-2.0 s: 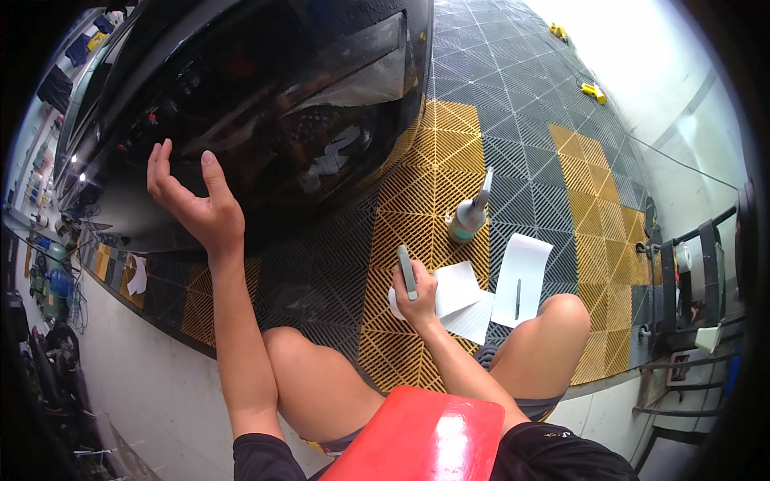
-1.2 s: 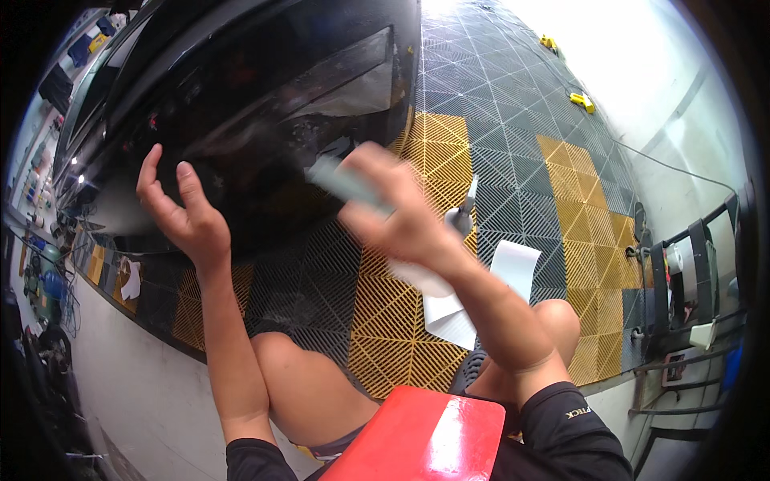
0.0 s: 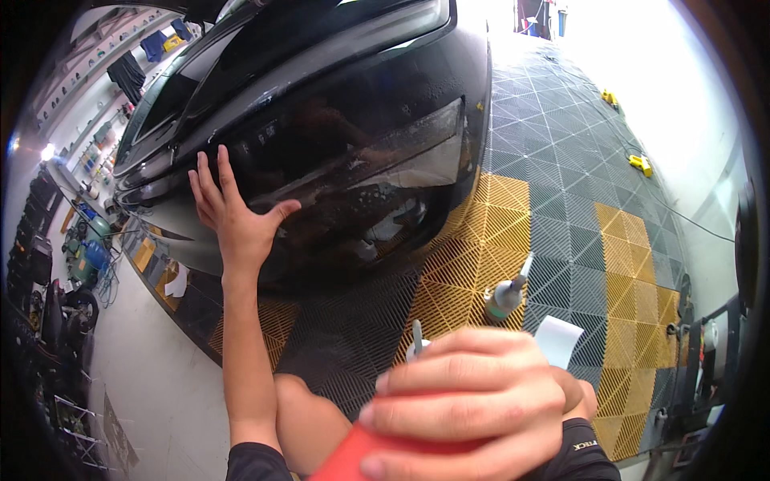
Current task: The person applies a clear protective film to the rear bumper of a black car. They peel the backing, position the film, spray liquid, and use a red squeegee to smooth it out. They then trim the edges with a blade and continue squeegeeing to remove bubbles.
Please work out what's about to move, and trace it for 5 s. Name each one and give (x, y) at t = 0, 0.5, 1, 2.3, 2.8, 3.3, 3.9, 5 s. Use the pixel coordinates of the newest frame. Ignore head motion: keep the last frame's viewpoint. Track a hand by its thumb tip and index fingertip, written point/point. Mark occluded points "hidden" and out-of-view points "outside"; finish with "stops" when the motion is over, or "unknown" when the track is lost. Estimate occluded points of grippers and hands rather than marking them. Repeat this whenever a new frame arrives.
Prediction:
red squeegee: (391, 445) (429, 137) (444, 125) (379, 156) (440, 137) (446, 119) (455, 121) (446, 122)
right hand: (414, 404)/(386, 389) (440, 152)/(432, 137) (449, 144)/(447, 131) (412, 168)/(413, 157) (460, 147)/(455, 129) (453, 124)/(444, 109) (464, 130)/(460, 114) (450, 143)/(451, 128)

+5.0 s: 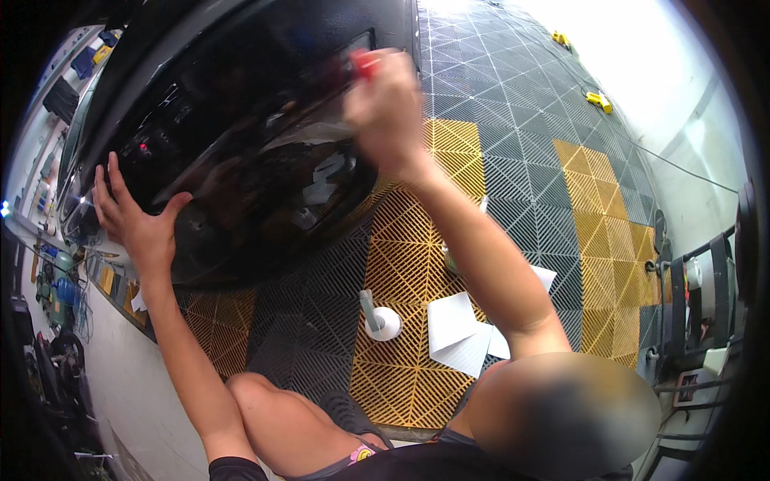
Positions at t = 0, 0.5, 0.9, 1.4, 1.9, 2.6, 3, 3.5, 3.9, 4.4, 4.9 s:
red squeegee: (363, 65) (370, 69) (386, 50) (383, 60) (337, 112) (182, 205) (306, 115) (283, 169) (219, 172) (195, 180) (207, 169)
clear protective film: (274, 125) (274, 125) (274, 125) (274, 125) (274, 125) (274, 125) (274, 125) (274, 125) (274, 125) (292, 132) (298, 129)
left hand: (190, 188)/(114, 150) (189, 189)/(114, 150) (188, 188)/(115, 150) (193, 189)/(119, 150) (157, 187)/(120, 155) (142, 181)/(121, 147) (143, 181)/(125, 149) (141, 190)/(117, 159) (141, 193)/(115, 177) (207, 208)/(193, 213) (205, 216)/(207, 223)
right hand: (363, 84)/(363, 68) (361, 87)/(365, 68) (373, 56)/(380, 49) (368, 69)/(378, 59) (331, 128)/(336, 107) (218, 194)/(215, 177) (295, 132)/(302, 117) (269, 151)/(278, 148) (213, 178)/(226, 168) (194, 188)/(201, 179) (206, 183)/(213, 167)

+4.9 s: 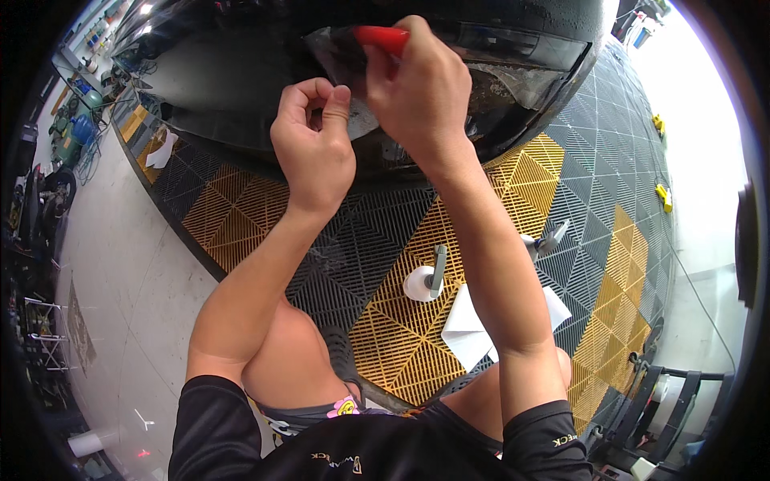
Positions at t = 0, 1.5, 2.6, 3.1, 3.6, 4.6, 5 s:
red squeegee: (383, 41) (384, 37) (450, 29) (419, 38) (420, 60) (514, 49) (502, 68)
clear protective film: (472, 66) (369, 74) (414, 59) (399, 65) (404, 67) (427, 55) (425, 57)
left hand: (346, 86)/(339, 95) (317, 51)/(308, 32) (333, 53)/(291, 35) (347, 52)/(290, 30) (343, 50)/(286, 27) (321, 49)/(278, 35) (319, 48)/(277, 35)
right hand: (371, 54)/(392, 43) (393, 41)/(407, 42) (438, 26)/(451, 19) (427, 34)/(435, 36) (439, 57)/(441, 52) (528, 50)/(528, 42) (517, 67)/(515, 55)

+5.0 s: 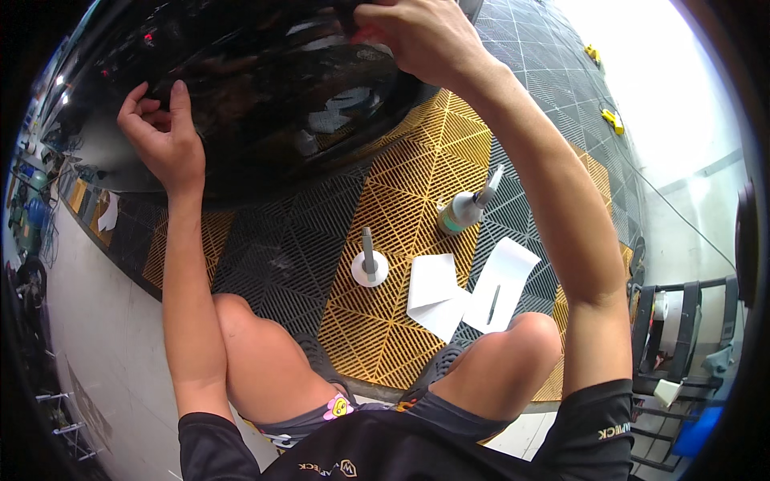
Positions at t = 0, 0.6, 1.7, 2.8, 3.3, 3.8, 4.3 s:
red squeegee: (366, 32) (311, 62) (351, 205) (440, 128) outside outside (408, 8)
clear protective film: (289, 51) (291, 52) (314, 42) (296, 45) (304, 43) (301, 40) (307, 42)
left hand: (185, 82)/(151, 83) (183, 83)/(150, 84) (177, 94)/(152, 88) (146, 95)/(150, 102) (151, 100)/(155, 101) stops
right hand: (383, 25)/(376, 14) (324, 39)/(294, 26) (371, 215)/(364, 195) (450, 136)/(442, 119) (439, 15)/outside (458, 8)/outside (425, 27)/(417, 11)

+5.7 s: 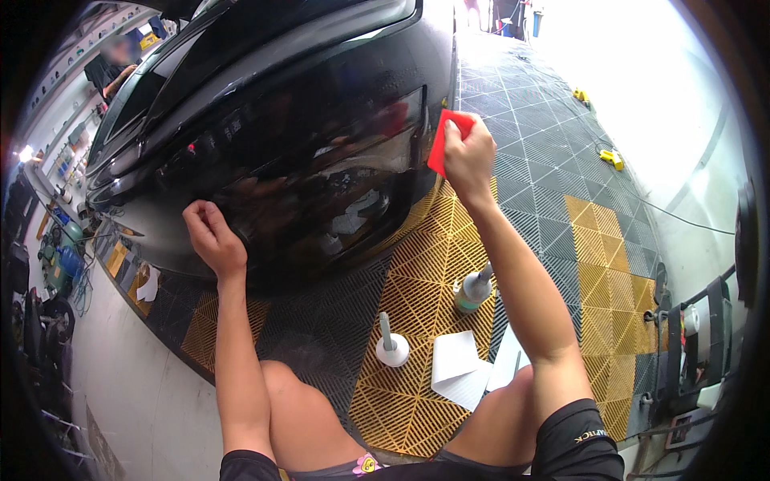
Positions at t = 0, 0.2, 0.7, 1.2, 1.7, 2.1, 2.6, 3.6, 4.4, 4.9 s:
red squeegee: (448, 141) (452, 239) (536, 351) (526, 321) (509, 342) (516, 351) stops
slim metal utility knife: (517, 364) (517, 364) (517, 364) (517, 364) (517, 364) (517, 364) (497, 342) (352, 193) (275, 187) (299, 182)
clear protective film: (319, 160) (317, 163) (315, 167) hidden hidden hidden (308, 181) (308, 181) (311, 169) (302, 176)
left hand: (207, 204)/(209, 202) (208, 205)/(210, 204) (197, 204)/(205, 205) (136, 299)/(141, 285) (117, 318)/(118, 294) (141, 316)/(144, 298) (195, 291)/(192, 271) (207, 204)/(207, 197) (248, 193)/(224, 198) (242, 192)/(217, 198)
right hand: (451, 122)/(451, 120) (448, 224)/(452, 223) (534, 349)/(538, 345) (535, 311)/(537, 303) (520, 333)/(519, 326) (538, 351)/(546, 342) (529, 354)/(534, 351) (463, 226)/(445, 190) (310, 215)/(294, 189) (323, 214)/(306, 188)

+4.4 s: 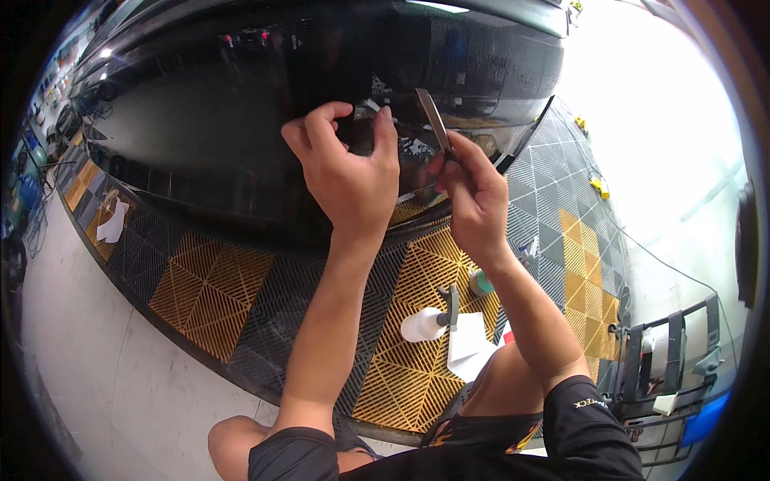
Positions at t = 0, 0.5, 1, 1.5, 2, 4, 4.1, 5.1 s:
slim metal utility knife: (436, 124) (456, 132) (428, 130) (401, 125) (401, 126) (430, 145) (431, 146) (492, 139)
clear protective film: (451, 120) (437, 123) (440, 118) (436, 120) stops
left hand: (385, 117)/(348, 110) (370, 112)/(338, 107) (367, 108)/(337, 107) (365, 107)/(338, 105) (365, 107)/(338, 103) (373, 115)/(342, 119) (374, 115)/(343, 120) (367, 121)/(335, 128)
right hand: (448, 169)/(438, 134) (460, 172)/(452, 138) (447, 163)/(439, 135) (433, 165)/(419, 130) (431, 165)/(417, 130) (457, 177)/(443, 143) (458, 177)/(443, 143) (510, 155)/(495, 129)

